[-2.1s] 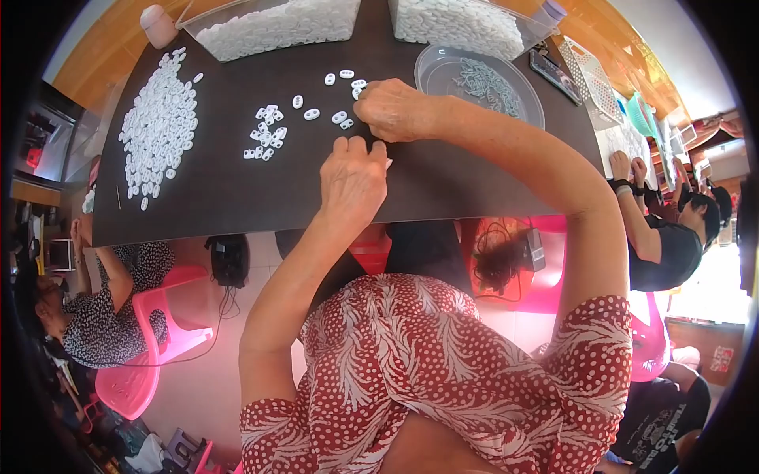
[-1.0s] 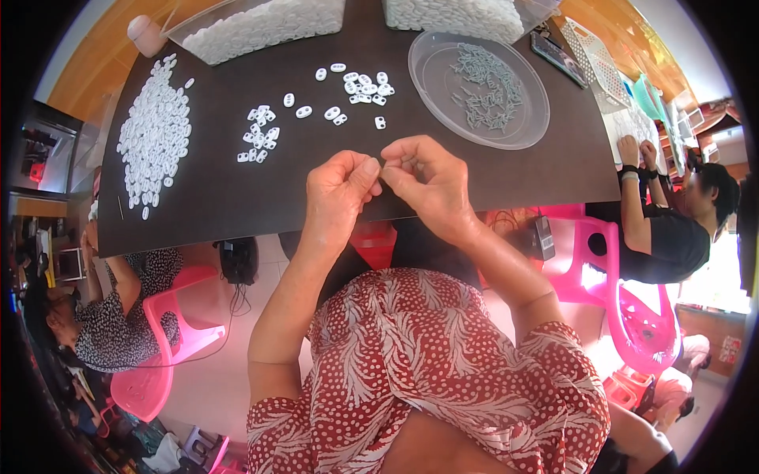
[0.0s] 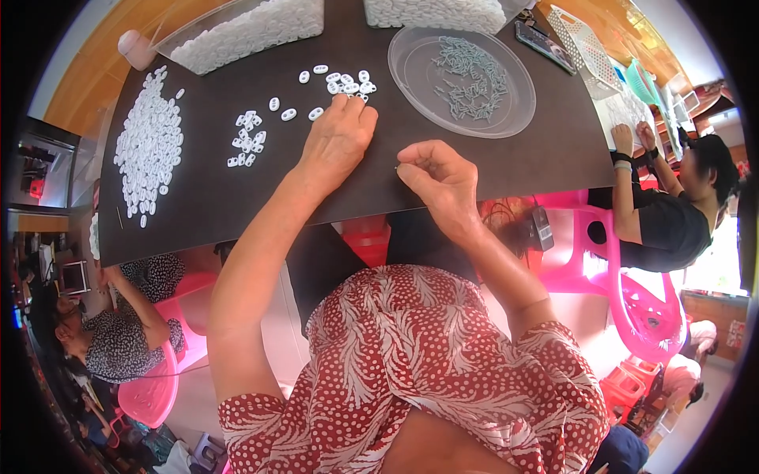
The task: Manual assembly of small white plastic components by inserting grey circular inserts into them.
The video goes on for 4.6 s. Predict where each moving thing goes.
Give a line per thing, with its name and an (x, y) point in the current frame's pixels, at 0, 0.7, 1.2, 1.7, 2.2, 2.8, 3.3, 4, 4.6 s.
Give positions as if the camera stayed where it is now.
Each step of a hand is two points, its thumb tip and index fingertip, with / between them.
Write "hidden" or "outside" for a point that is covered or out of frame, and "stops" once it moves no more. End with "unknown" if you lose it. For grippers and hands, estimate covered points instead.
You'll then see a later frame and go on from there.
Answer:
small white two-hole plastic insert: hidden (356, 149) (347, 170) (330, 176) (321, 183) (326, 191) (328, 196) (321, 201) (321, 203)
tiny grey metal pin: (396, 167) (386, 156) (356, 165) (342, 174) (338, 180) (338, 188) (337, 195) (331, 201) (323, 193)
left hand: (362, 130)/(366, 124) (350, 138)/(359, 147) (338, 164)/(347, 163) (329, 174)/(331, 168) (328, 181)/(331, 180) (328, 189)/(334, 185) (330, 197)/(335, 188) (323, 202)/(325, 190) (325, 206)/(326, 197)
right hand: (403, 171)/(404, 159) (394, 159)/(395, 147) (364, 167)/(362, 154) (352, 176)/(351, 162) (350, 181)/(344, 166) (351, 190)/(350, 185) (346, 195)/(344, 191) (338, 198)/(335, 196) (337, 201)/(339, 201)

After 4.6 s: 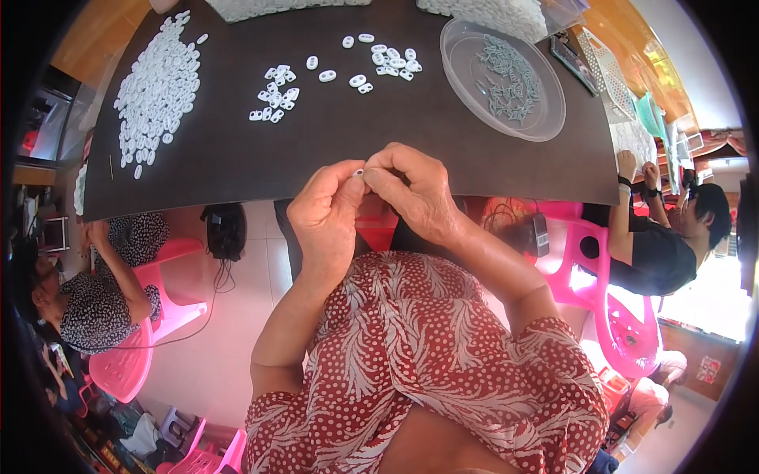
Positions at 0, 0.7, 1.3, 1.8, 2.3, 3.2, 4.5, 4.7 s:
small white two-hole plastic insert: (358, 173) (340, 155) (332, 154) (331, 148) (347, 153) (354, 163) stops
white oval plastic shell: (357, 81) (357, 81) (342, 86) (351, 140) (368, 147) (376, 149) (363, 157) (359, 159)
tiny grey metal pin: (359, 163) (350, 152) (343, 149) (340, 144) (356, 150) (364, 159) hidden hidden
left hand: (359, 177)/(361, 167) (339, 159)/(342, 146) (332, 156)/(334, 144) (328, 146)/(334, 142) (344, 153)/(348, 147) (355, 167)/(352, 151) (357, 167)/(350, 154) (356, 167)/(347, 149)
right hand: (374, 173)/(375, 174) (378, 77)/(374, 75) (354, 90)/(362, 81) (362, 151)/(372, 141) (373, 152)/(375, 140) (386, 147)/(375, 140) (374, 158)/(366, 152) (372, 160)/(365, 155)

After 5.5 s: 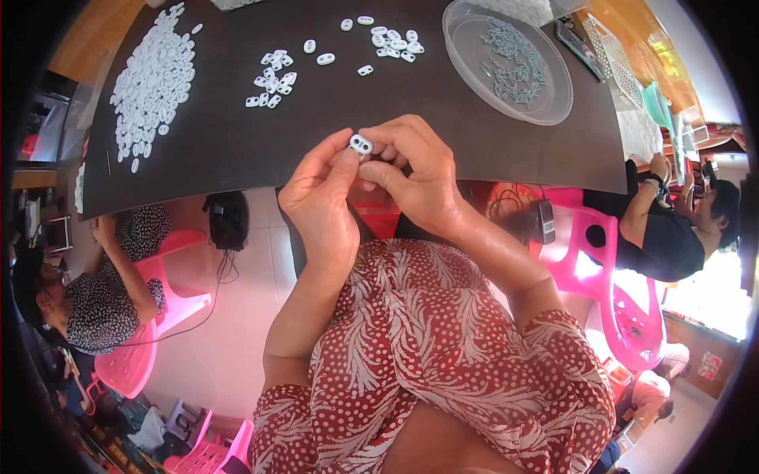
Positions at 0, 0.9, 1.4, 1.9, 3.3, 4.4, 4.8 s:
small white two-hole plastic insert: (362, 156) (373, 157) (377, 160) (377, 166) (372, 172) stops
white oval plastic shell: (361, 145) (376, 148) (376, 149) (378, 155) (373, 165) stops
left hand: (348, 149)/(345, 131) (365, 157)/(366, 130) (369, 159)/(367, 134) (364, 162)/(362, 138) (369, 183)/(362, 157) (366, 185)/(358, 157) (363, 179)/(360, 159)
right hand: (369, 166)/(368, 143) (388, 163)/(386, 143) (383, 172)/(382, 144) (381, 173)/(385, 144) (379, 172)/(379, 145) (368, 177)/(381, 151) (367, 176)/(377, 153)

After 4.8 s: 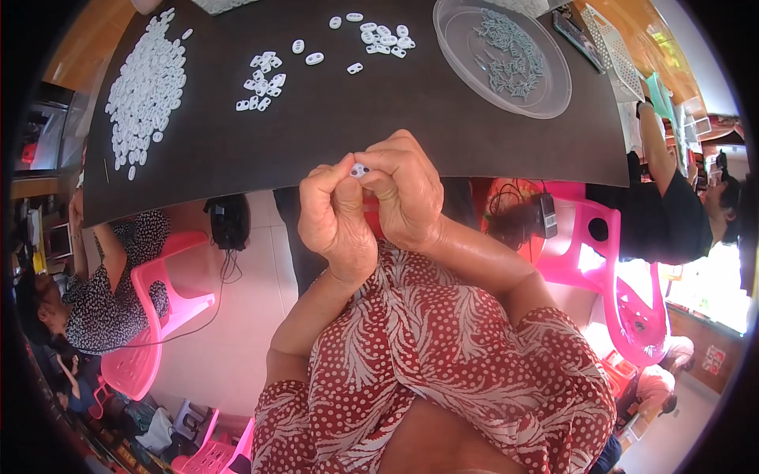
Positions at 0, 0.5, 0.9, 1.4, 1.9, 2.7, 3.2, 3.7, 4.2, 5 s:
small white two-hole plastic insert: (359, 173) outside hidden hidden hidden hidden hidden hidden hidden hidden
white oval plastic shell: (359, 171) outside hidden hidden hidden hidden hidden hidden hidden hidden
small white two-hole plastic insert: (355, 69) (355, 69) (361, 78) (368, 90) (368, 105) (369, 135) (361, 153) (355, 158) (354, 162) (355, 165)
tiny grey metal pin: hidden hidden hidden hidden hidden (400, 119) (370, 147) (364, 150) (364, 154) (363, 159)
left hand: (352, 180)/(350, 161) (335, 87)/(338, 74) (348, 74)/(350, 69) (355, 93)/(354, 89) (362, 127)/(361, 131) (370, 135)/(372, 124) (364, 156)/(362, 138) (361, 163)/(358, 142) (361, 165)/(358, 147) (357, 168)/(356, 151)
right hand: (357, 177)/(366, 154) (468, 2)/outside outside (471, 33)/(466, 24) (444, 48)/(446, 48) (417, 120)/(409, 111) (380, 149)/(376, 133) (376, 152)/(374, 141) unknown

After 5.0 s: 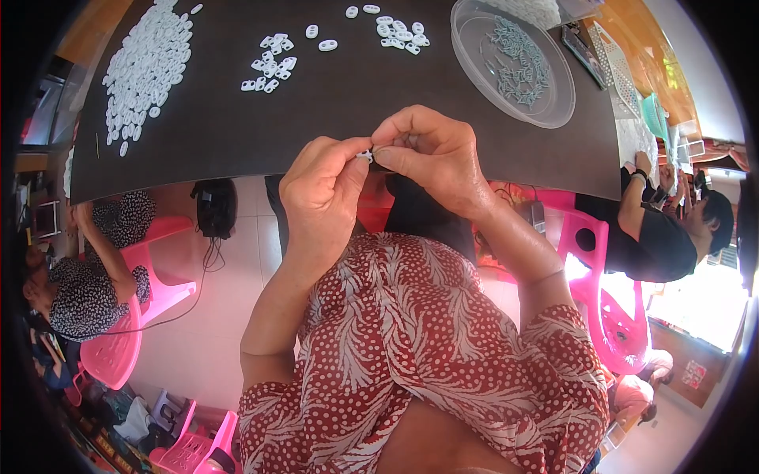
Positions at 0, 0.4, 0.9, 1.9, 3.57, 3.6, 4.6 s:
small white two-hole plastic insert: (365, 155) (365, 158) (356, 152) (363, 158) (316, 136) (316, 135) (362, 127)
white oval plastic shell: (327, 45) (327, 45) (327, 45) (327, 45) (332, 48) (333, 51) (380, 123)
tiny grey metal pin: (371, 150) (370, 156) (364, 148) hidden (323, 127) (323, 127) (368, 117)
left hand: (365, 159)/(365, 142) (362, 164)/(365, 150) (356, 157)/(355, 138) (358, 160)/(359, 148) (317, 141)/(312, 122) (317, 140)/(312, 121) (359, 130)/(358, 112)
right hand: (383, 152)/(381, 142) (380, 157)/(378, 147) (375, 155)/(371, 138) (374, 154)/(373, 137) (339, 47)/(339, 38) (340, 51)/(340, 41) (389, 120)/(381, 109)

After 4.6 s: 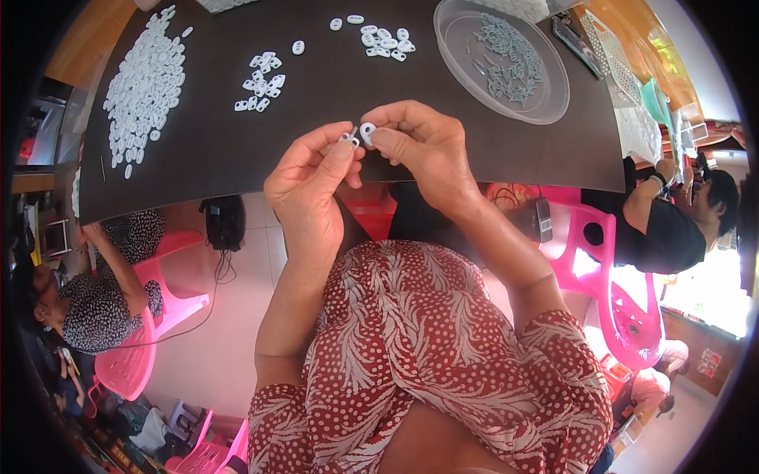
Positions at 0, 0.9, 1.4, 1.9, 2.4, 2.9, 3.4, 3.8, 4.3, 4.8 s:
small white two-hole plastic insert: (350, 140) (347, 153) (347, 155) (355, 164) (356, 169) (356, 171) (355, 169) (354, 173) (350, 177) (348, 180)
white oval plastic shell: (369, 134) (359, 139) (357, 145) (355, 154) (354, 157) (352, 163) (351, 158) (350, 163) (345, 169) (345, 174)
left hand: (346, 143)/(345, 126) (353, 154)/(344, 137) (355, 158)/(338, 132) (356, 168)/(350, 138) (356, 170)/(345, 137) (354, 171)/(345, 140) (346, 166)/(342, 137) (339, 172)/(338, 146) (337, 179)/(336, 152) (336, 183)/(338, 161)
right hand: (377, 131)/(368, 121) (373, 135)/(369, 130) (372, 143)/(366, 137) (371, 152)/(363, 147) (371, 153)/(365, 147) (365, 157)/(358, 152) (363, 178)/(358, 153) (362, 177)/(354, 150) (355, 183)/(353, 157) (352, 185)/(351, 163)

